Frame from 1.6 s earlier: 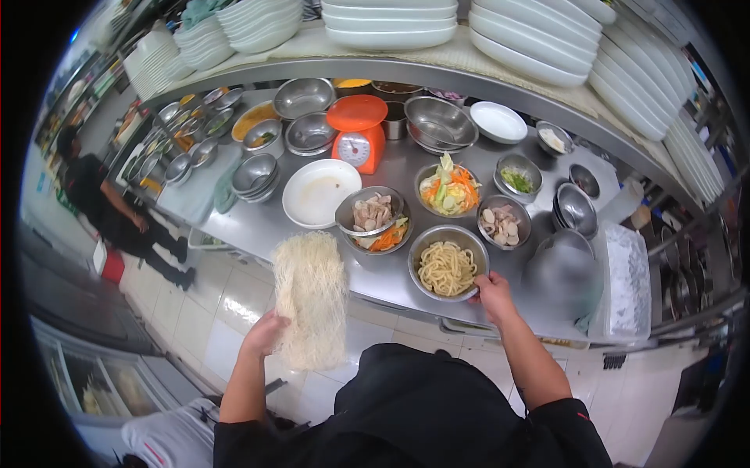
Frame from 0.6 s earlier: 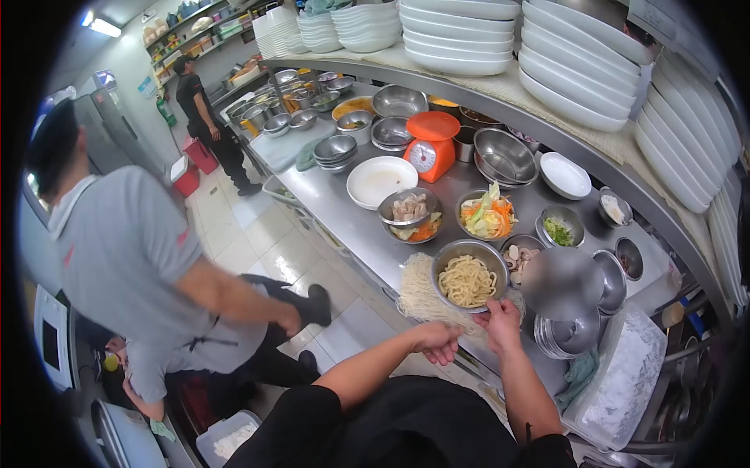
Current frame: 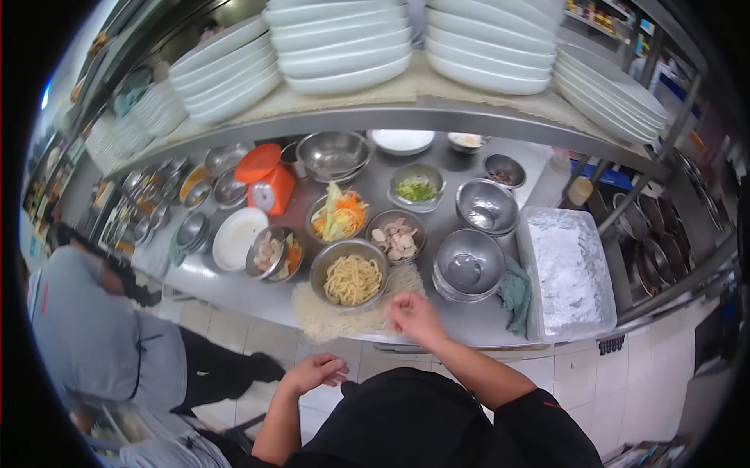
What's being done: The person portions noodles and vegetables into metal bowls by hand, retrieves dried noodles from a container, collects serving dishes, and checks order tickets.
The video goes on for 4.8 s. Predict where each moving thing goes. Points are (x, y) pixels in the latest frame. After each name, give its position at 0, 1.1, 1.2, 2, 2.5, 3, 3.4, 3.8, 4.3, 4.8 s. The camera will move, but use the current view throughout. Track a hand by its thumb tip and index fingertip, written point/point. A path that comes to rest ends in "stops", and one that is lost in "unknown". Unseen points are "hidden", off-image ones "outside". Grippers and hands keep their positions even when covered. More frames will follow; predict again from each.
left hand: (339, 359)/(344, 365) (545, 411)/(546, 389) (554, 408)/(553, 388) (676, 368)/(675, 358) (666, 346)/(660, 346) (703, 311)/(699, 309) (707, 313)/(703, 310) (705, 295)/(701, 296) (698, 280)/(695, 283) (700, 280)/(697, 282)
right hand: (387, 308)/(392, 308) (542, 461)/(537, 464) (554, 457)/(548, 463) (602, 455)/outside (672, 409)/(666, 416) (669, 410)/(665, 415) (674, 400)/(670, 405) (708, 345)/(706, 349) (713, 285)/(712, 283) (709, 283)/(709, 281)

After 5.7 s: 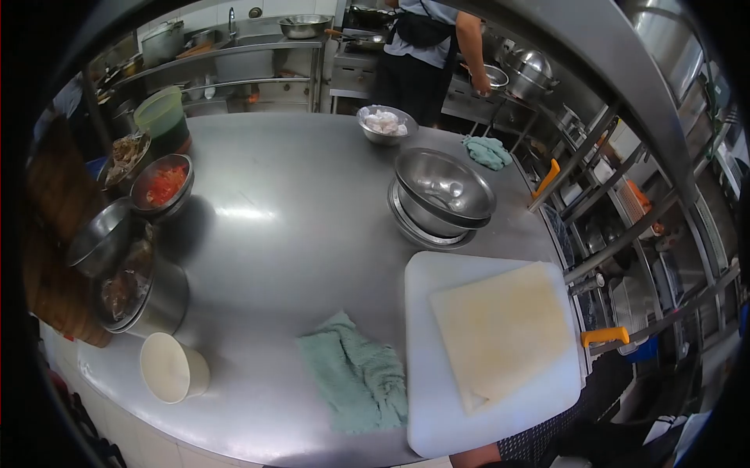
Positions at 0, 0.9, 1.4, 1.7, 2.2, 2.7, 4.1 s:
white serving bowl: hidden outside (128, 422) (161, 387) (166, 396) stops
small white plate: hidden (486, 424) (535, 460) (523, 466) outside outside outside
left hand: (321, 376)/(323, 375) outside (128, 452)/(122, 431) (143, 415)/(143, 402) unknown
right hand: (457, 398)/(470, 387) (510, 428)/(503, 413) (554, 442)/(544, 433) (555, 449)/(544, 433) outside outside outside

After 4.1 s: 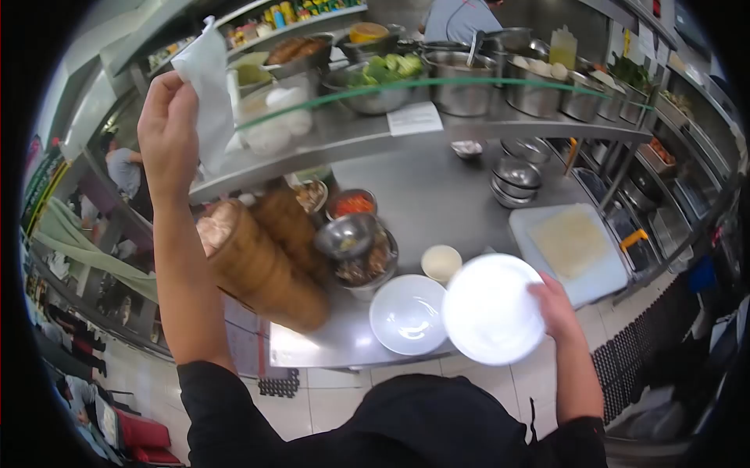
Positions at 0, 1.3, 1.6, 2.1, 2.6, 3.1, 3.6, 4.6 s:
white serving bowl: (410, 315) (417, 353) (349, 396) (244, 434) (180, 429) (128, 402) (127, 421) (83, 370)
small white plate: (495, 309) (477, 359) (396, 412) (275, 457) (202, 441) (141, 419) (135, 424) (89, 365)
white paper napkin: (209, 91) (486, 352) hidden hidden hidden hidden hidden hidden
left hand: (191, 91)/(199, 79) (384, 386)/(380, 368) (299, 434)/(294, 426) (232, 454)/(236, 445) (180, 450)/(185, 445) (132, 425)/(132, 418) (133, 431)/(134, 431) (85, 376)/(88, 375)
right hand: (532, 287)/(526, 276) (459, 304)/(450, 309) (356, 360)/(349, 364) (233, 416)/(239, 421) (168, 410)/(177, 419) (123, 386)/(129, 395) (115, 411)/(123, 417) (70, 324)/(74, 323)

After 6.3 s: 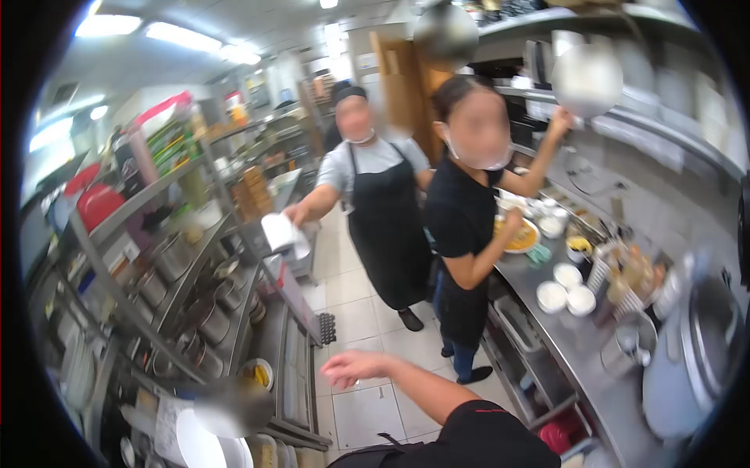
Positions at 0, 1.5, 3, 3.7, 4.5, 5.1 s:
right hand: (333, 363)/(330, 368) outside unknown

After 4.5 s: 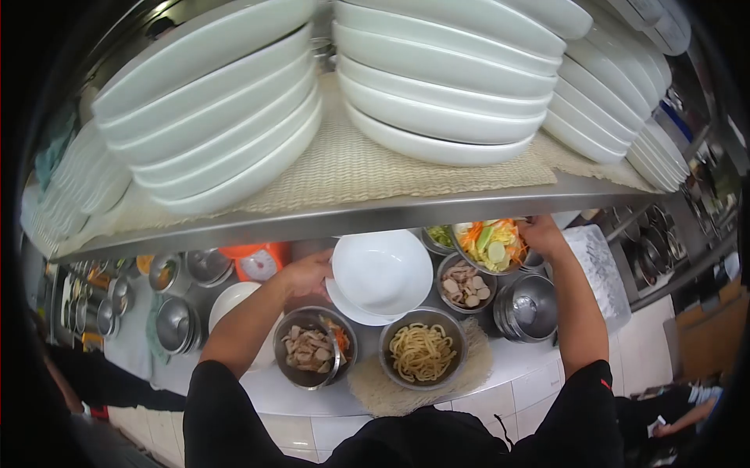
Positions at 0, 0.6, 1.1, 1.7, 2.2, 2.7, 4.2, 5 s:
metal bowl of cabbage and carrots: (490, 242) (457, 261) (475, 262) (441, 265) (364, 259) (359, 262) stops
white serving bowl: (381, 270) (381, 262) (357, 260) (357, 265) (354, 291) stops
small white plate: (369, 316) (371, 293) (346, 297) (354, 301) stops
left hand: (344, 268)/(352, 257) (349, 251)/(356, 247) (320, 246)/(330, 244) (328, 272)/(332, 268) (321, 273)/(322, 270) (289, 273)/(287, 271) (217, 461)/(219, 462) (162, 358)/(166, 355)
right hand: (517, 221)/(513, 212) (487, 245)/(488, 242) (504, 249)/(502, 247) (468, 252)/(466, 247) (398, 244)/(405, 235) (395, 244)/(402, 234) (267, 462)/(256, 445) (307, 442)/(302, 423)

